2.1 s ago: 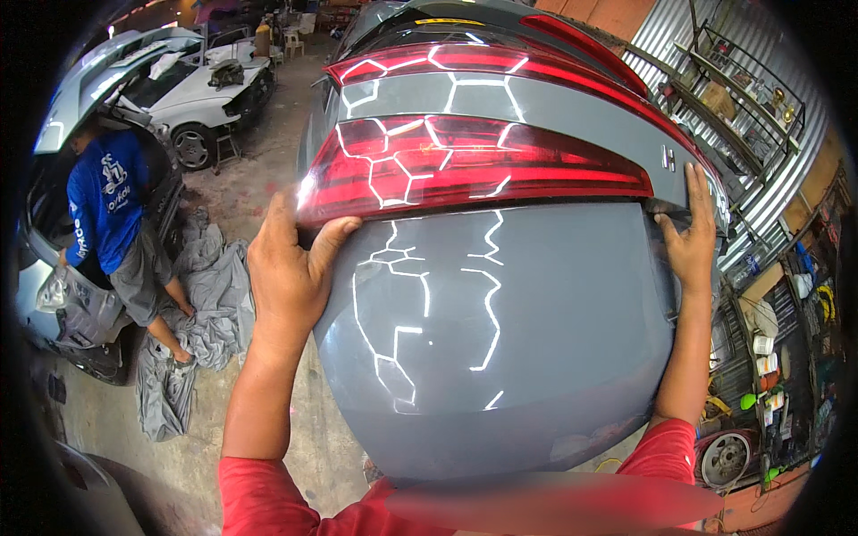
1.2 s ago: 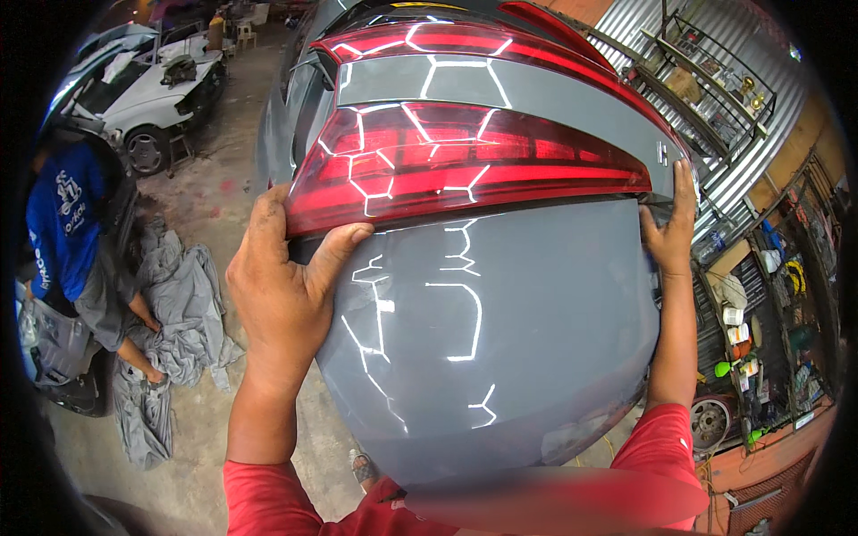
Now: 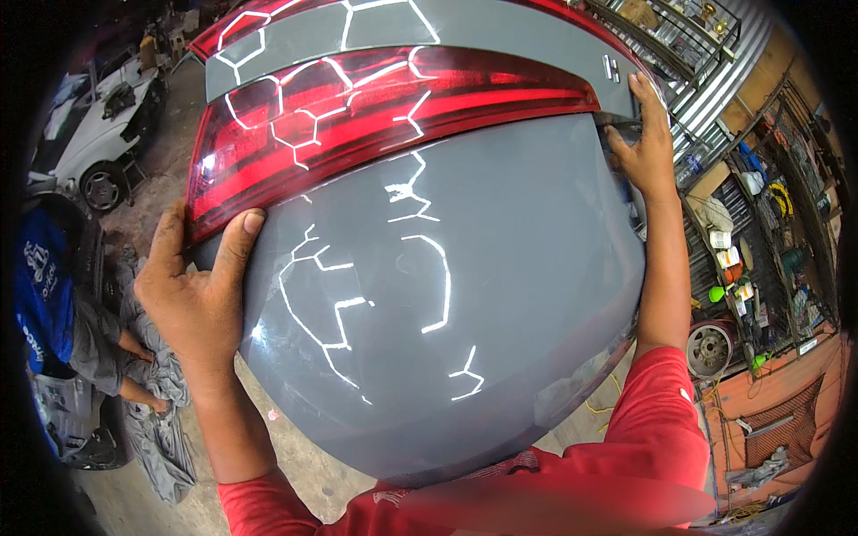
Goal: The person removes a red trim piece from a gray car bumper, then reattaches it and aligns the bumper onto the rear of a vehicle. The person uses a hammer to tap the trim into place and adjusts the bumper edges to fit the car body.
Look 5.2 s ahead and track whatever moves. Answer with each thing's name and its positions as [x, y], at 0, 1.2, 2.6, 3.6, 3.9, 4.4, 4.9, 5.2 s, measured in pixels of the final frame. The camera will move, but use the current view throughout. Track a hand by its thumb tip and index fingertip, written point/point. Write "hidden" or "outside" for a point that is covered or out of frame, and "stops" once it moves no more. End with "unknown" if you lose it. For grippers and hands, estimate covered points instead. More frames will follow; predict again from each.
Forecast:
red and gray taillight trim panel: [436, 40] [422, 36] [457, 27] [400, 30] [526, 42] [452, 20] [607, 63] [635, 87]
left hand: [245, 216]/[204, 190] [243, 209]/[210, 203] [210, 170]/[243, 205] [199, 183]/[236, 183] [195, 188]/[233, 187] [161, 181]/[193, 178] unknown

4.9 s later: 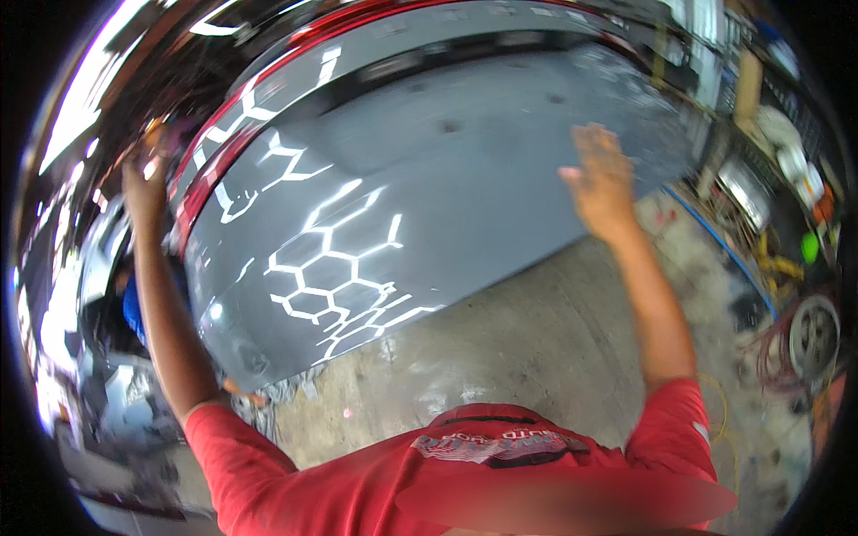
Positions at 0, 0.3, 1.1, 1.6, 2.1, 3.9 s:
red and gray taillight trim panel: [375, 43] [480, 21] [487, 23] [491, 34] [497, 31] [504, 91]
left hand: [167, 152]/[140, 152] outside [485, 28]/outside [449, 8]/[405, 4] [443, 8]/[402, 4] [447, 59]/[420, 45]
right hand: [566, 170]/[582, 130] [527, 194]/[553, 140] [638, 9]/outside [582, 13]/outside [598, 8]/outside [630, 123]/[630, 112]

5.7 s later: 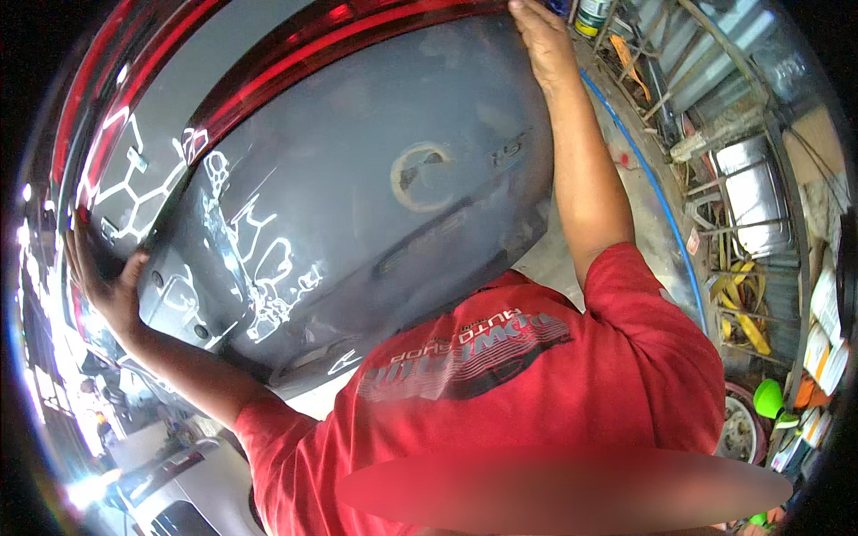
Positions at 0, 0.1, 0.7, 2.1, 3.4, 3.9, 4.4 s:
red and gray taillight trim panel: [181, 107] [178, 84] [171, 80] [323, 34] [166, 184] [183, 157] [116, 228]
left hand: [146, 239]/[74, 207] [154, 224]/[75, 196] [150, 206]/[82, 172] [132, 242]/[73, 241] [148, 240]/[79, 231] [145, 250]/[76, 236] [125, 328]/[87, 327]
right hand: [519, 8]/[509, 5] [514, 6]/[502, 4] outside outside unknown

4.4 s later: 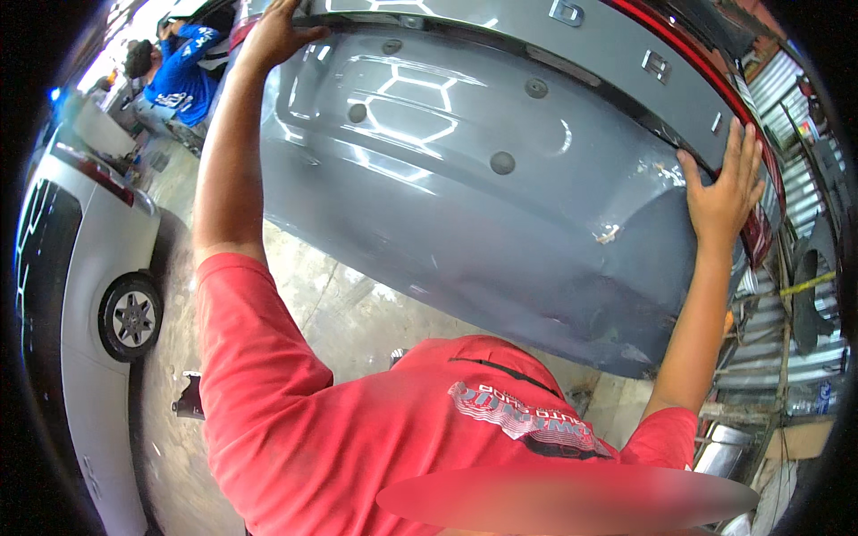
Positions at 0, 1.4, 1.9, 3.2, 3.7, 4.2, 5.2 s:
red and gray taillight trim panel: [550, 24] outside outside outside outside outside outside
left hand: [315, 36]/outside [259, 19]/[269, 32] [261, 12]/[268, 29] outside/[256, 11] outside outside [186, 21]/[196, 18]
right hand: [684, 148]/[735, 116] [548, 77]/outside [548, 71]/outside [552, 60]/outside [565, 32]/outside outside unknown

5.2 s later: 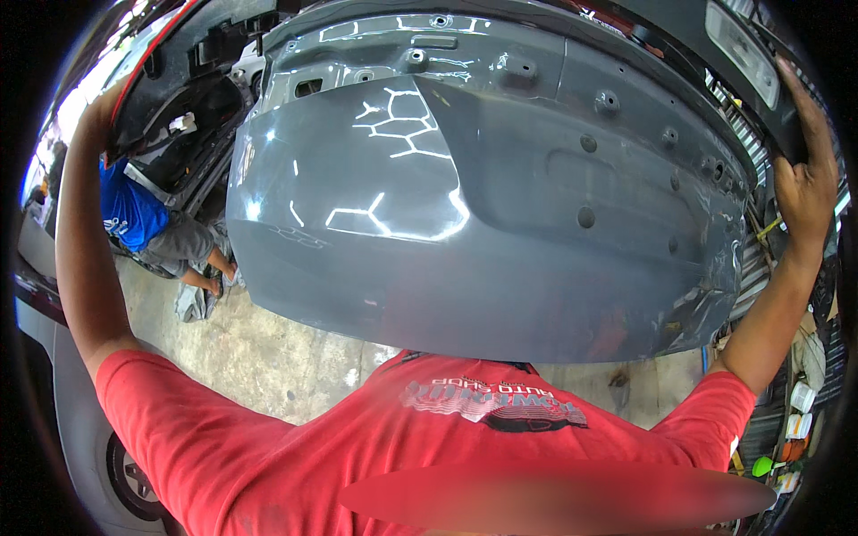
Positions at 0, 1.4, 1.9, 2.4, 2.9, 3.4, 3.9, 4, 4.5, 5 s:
red and gray taillight trim panel: [657, 16] [466, 24] [457, 28] [467, 22] [493, 33] [556, 63] [566, 74] [571, 72] [595, 91] [595, 100]
left hand: [149, 75]/[159, 74] [180, 51]/[184, 46] [179, 71]/[166, 41] [172, 41]/[175, 24] [171, 32]/[174, 21] [182, 21]/[185, 15] outside outside [513, 33]/outside [488, 23]/outside
right hand: [795, 146]/[783, 75] [687, 67]/[630, 8] [684, 65]/[627, 11] [680, 71]/[625, 19] [658, 68]/[610, 12] [652, 78]/[606, 23] [645, 78]/[601, 27] [647, 80]/[602, 26] [602, 47]/[569, 7] [726, 237]/[755, 234]

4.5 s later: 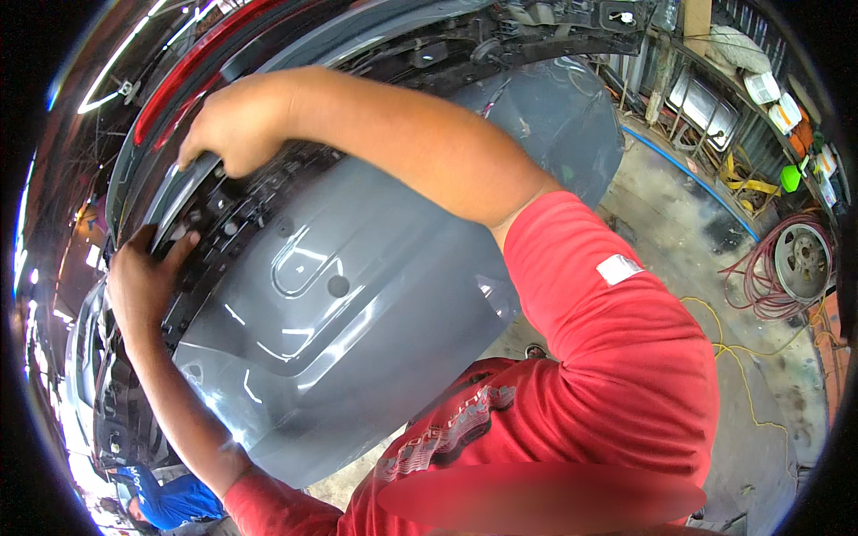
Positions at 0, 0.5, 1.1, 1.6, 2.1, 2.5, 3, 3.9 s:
red and gray taillight trim panel: [275, 174] [300, 152] [308, 138] [312, 130] [257, 161] [243, 191] stops
left hand: [189, 243]/[153, 237] [178, 251]/[143, 238] [171, 251]/[142, 241] [160, 253]/[144, 248] [146, 297]/[127, 299] [203, 239]/[182, 236] [202, 235]/[182, 233] [203, 233]/[181, 229]
right hand: [229, 158]/[187, 167] [506, 106]/[530, 65] [518, 53]/[516, 61] [518, 51]/[522, 55] [455, 78]/[458, 51] [548, 51]/[533, 50] stops

